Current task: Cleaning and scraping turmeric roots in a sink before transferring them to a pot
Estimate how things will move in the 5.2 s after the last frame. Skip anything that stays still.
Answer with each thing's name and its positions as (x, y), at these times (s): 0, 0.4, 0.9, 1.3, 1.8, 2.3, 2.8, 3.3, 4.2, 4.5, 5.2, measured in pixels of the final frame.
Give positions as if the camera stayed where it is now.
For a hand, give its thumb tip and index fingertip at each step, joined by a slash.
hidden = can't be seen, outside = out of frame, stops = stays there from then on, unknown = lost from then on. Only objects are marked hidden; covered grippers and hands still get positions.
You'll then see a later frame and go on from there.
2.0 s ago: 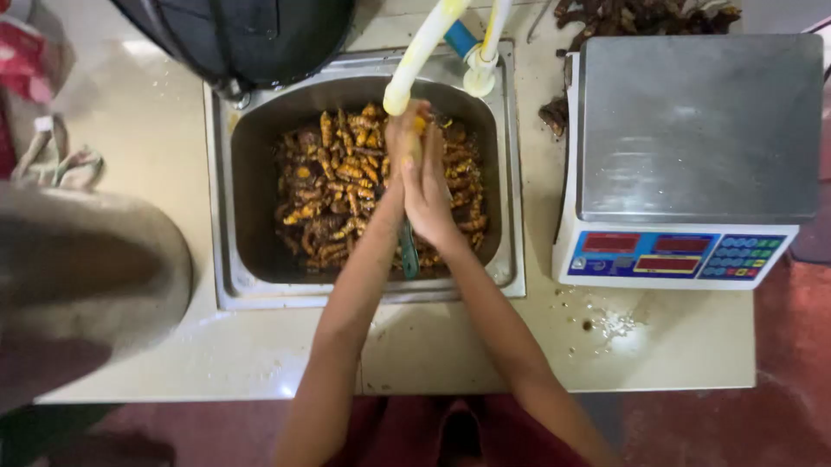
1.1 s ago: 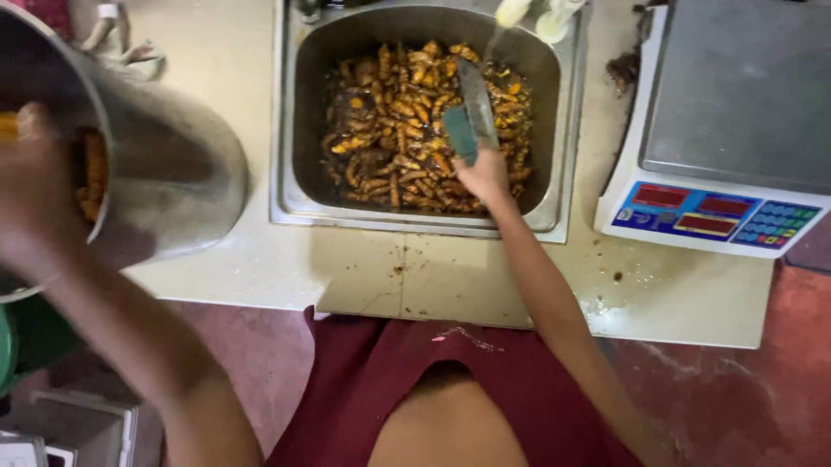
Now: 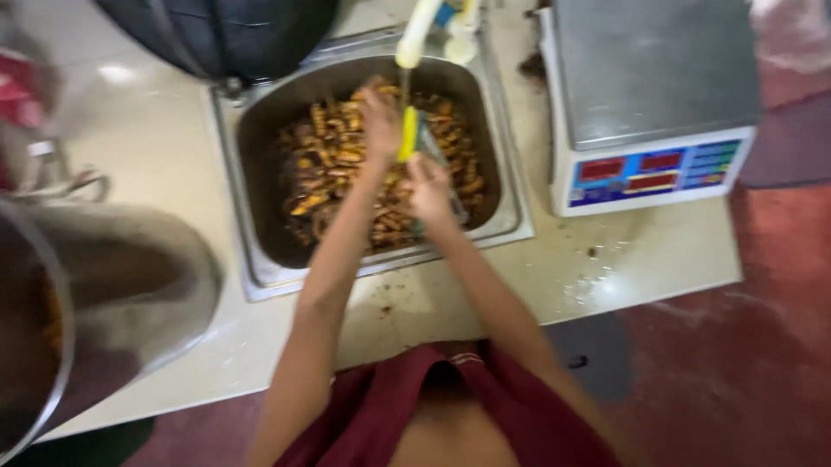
yellow and teal scrub brush: (413, 150) (409, 152) (401, 143) (421, 132) (465, 158) (463, 158) (467, 155) (453, 120) (423, 138) (409, 99) (457, 151)
left hand: (392, 100)/(378, 78) (393, 83)/(382, 52) (377, 74)/(371, 67) (373, 74)/(386, 79) (412, 44)/(452, 40) (428, 31)/(459, 33) (435, 29)/(457, 53) (414, 59)/(421, 52) (380, 153)/(371, 153) (394, 194)/(378, 174) (416, 175)/(397, 163)
right hand: (412, 160)/(406, 167) (410, 163)/(402, 166) (400, 153)/(398, 143) (425, 146)/(423, 133) (460, 175)/(475, 151) (450, 183)/(483, 151) (456, 178)/(471, 160) (446, 167)/(436, 173) (418, 158)/(418, 155) (385, 90)/(386, 63) (450, 158)/(453, 151)

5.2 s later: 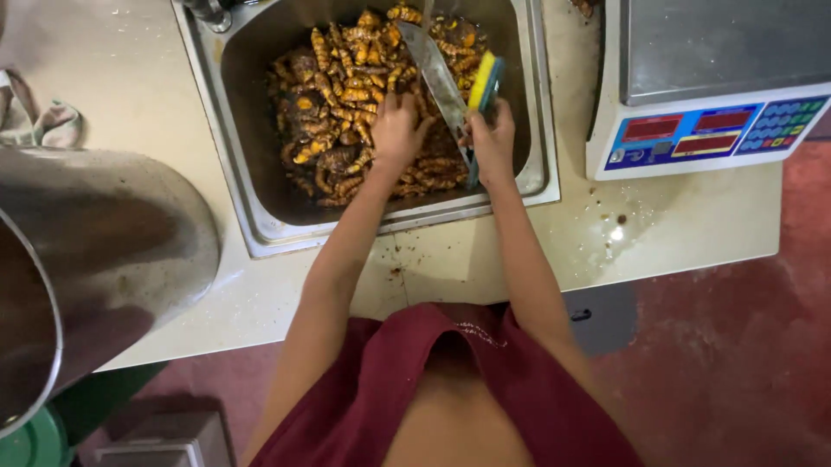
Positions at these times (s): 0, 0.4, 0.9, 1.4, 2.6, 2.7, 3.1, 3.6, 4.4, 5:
yellow and teal scrub brush: (483, 99) (462, 101) (435, 94) (434, 75) (416, 80) (439, 44) (416, 77) (431, 62) (444, 70) (431, 12)
ridged turmeric root: (405, 114) (407, 94) (432, 51) (415, 87) (411, 30) (418, 44) (412, 26) (424, 11) (429, 18) (412, 25)
left hand: (432, 122)/(412, 107) (417, 78)/(411, 86) (438, 39)/(454, 25) (420, 68)/(433, 56) (430, 27)/(427, 23) (421, 25)/(431, 17) (424, 7)/outside outside outside (405, 11)/(415, 12)
right hand: (473, 107)/(478, 99) (455, 98)/(474, 74) (436, 108)/(443, 85) (433, 90)/(438, 68) (410, 100)/(414, 78) (398, 87)/(402, 62) (410, 100)/(404, 113) (434, 52)/(441, 23) (434, 70)/(458, 25) outside

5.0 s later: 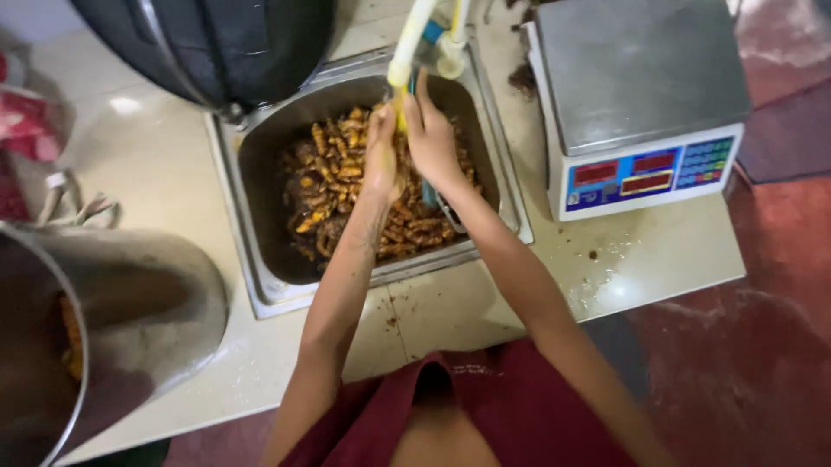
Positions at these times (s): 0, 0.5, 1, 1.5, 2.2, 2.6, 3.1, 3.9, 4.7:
yellow and teal scrub brush: (408, 109) (422, 104) (412, 161) (394, 158) (388, 155) (426, 121) (416, 133) (406, 125) (416, 128)
ridged turmeric root: (395, 119) (404, 124) (402, 129) (392, 98) (383, 99) (419, 101) (406, 109) (394, 105) (402, 117)
left hand: (389, 110)/(397, 110) (401, 109)/(410, 107) (391, 115)/(417, 114) (381, 84)/(387, 85) (362, 85)/(365, 75) (403, 105)/(416, 100) (401, 111)/(416, 95) (386, 109)/(391, 90) (404, 94)/(420, 84)
right hand: (407, 100)/(425, 65) (406, 155)/(411, 129) (416, 149)/(410, 146) (400, 155)/(397, 158) (392, 147)/(385, 151) (404, 154)/(397, 155) (419, 119)/(413, 112) (414, 115)/(398, 131) (424, 128)/(406, 117)

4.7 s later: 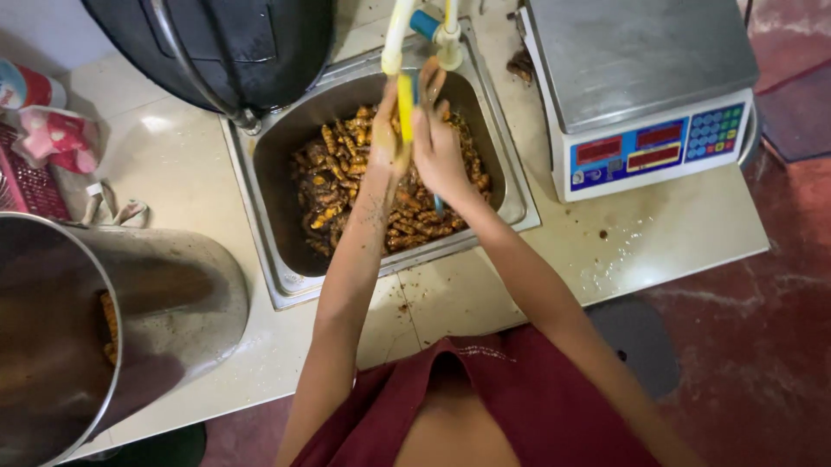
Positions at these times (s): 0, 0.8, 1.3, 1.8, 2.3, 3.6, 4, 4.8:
yellow and teal scrub brush: (410, 114) (424, 144) (420, 130) (416, 141) (430, 162) (435, 129) (465, 145) (501, 166)
ridged turmeric root: (397, 106) (392, 95) (410, 114) (413, 120) (401, 148) hidden hidden hidden
left hand: (397, 84)/(413, 72) (388, 68)/(406, 54) (397, 93)/(415, 112) (398, 104)/(413, 120) (399, 124)/(418, 130) (425, 129)/(432, 123) (440, 58)/(459, 72) (468, 84)/(475, 95)
right hand: (417, 113)/(401, 105) (429, 142)/(432, 107) (429, 105)/(414, 138) (420, 120)/(416, 131) (439, 141)/(425, 154) (443, 126)/(429, 137) (462, 135)/(458, 146) (461, 110)/(461, 129)

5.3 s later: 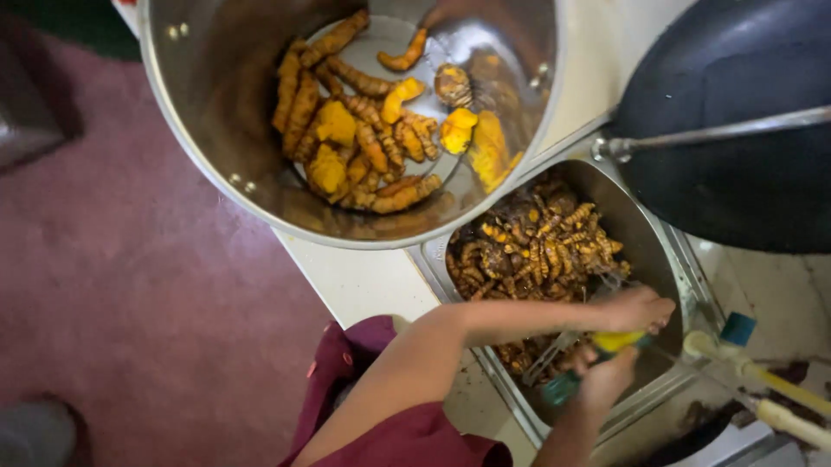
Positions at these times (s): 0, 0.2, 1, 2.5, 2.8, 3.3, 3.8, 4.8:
yellow and teal scrub brush: (605, 350) (600, 352) (605, 370) (585, 377) (584, 364) (599, 368) (598, 372) (695, 382)
slender ridged turmeric root: hidden hidden hidden hidden hidden hidden (543, 238) (643, 320)
left hand: (677, 307)/(653, 324) (692, 310)/(682, 329) (704, 309)/(702, 315) unknown
right hand: (627, 348)/(591, 340) (630, 355)/(599, 352) (661, 352)/(615, 357) (600, 378)/(585, 365) (604, 369)/(584, 357) (599, 367)/(580, 357) (602, 369)/(583, 360) (700, 385)/(661, 357)

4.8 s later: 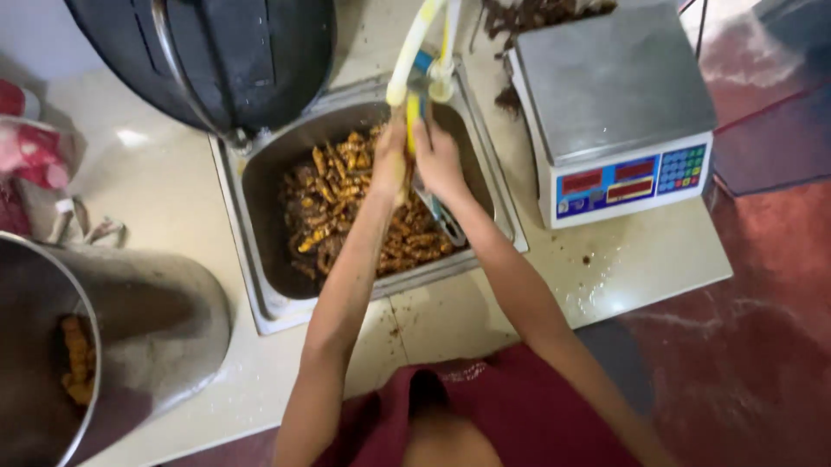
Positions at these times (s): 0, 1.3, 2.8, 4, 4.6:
yellow and teal scrub brush: (417, 127) (386, 168) (421, 174) (390, 141) (384, 174)
slender ridged turmeric root: (404, 136) (379, 119) (391, 136) (387, 107) (379, 119)
left hand: (395, 116)/(404, 112) (372, 95)/(380, 83) (392, 103)/(410, 105) (378, 104)/(383, 94) (381, 98)/(382, 78)
right hand: (406, 130)/(402, 146) (388, 164)/(383, 156) (434, 167)/(424, 151) (403, 137)/(389, 135) (398, 155)/(389, 135)

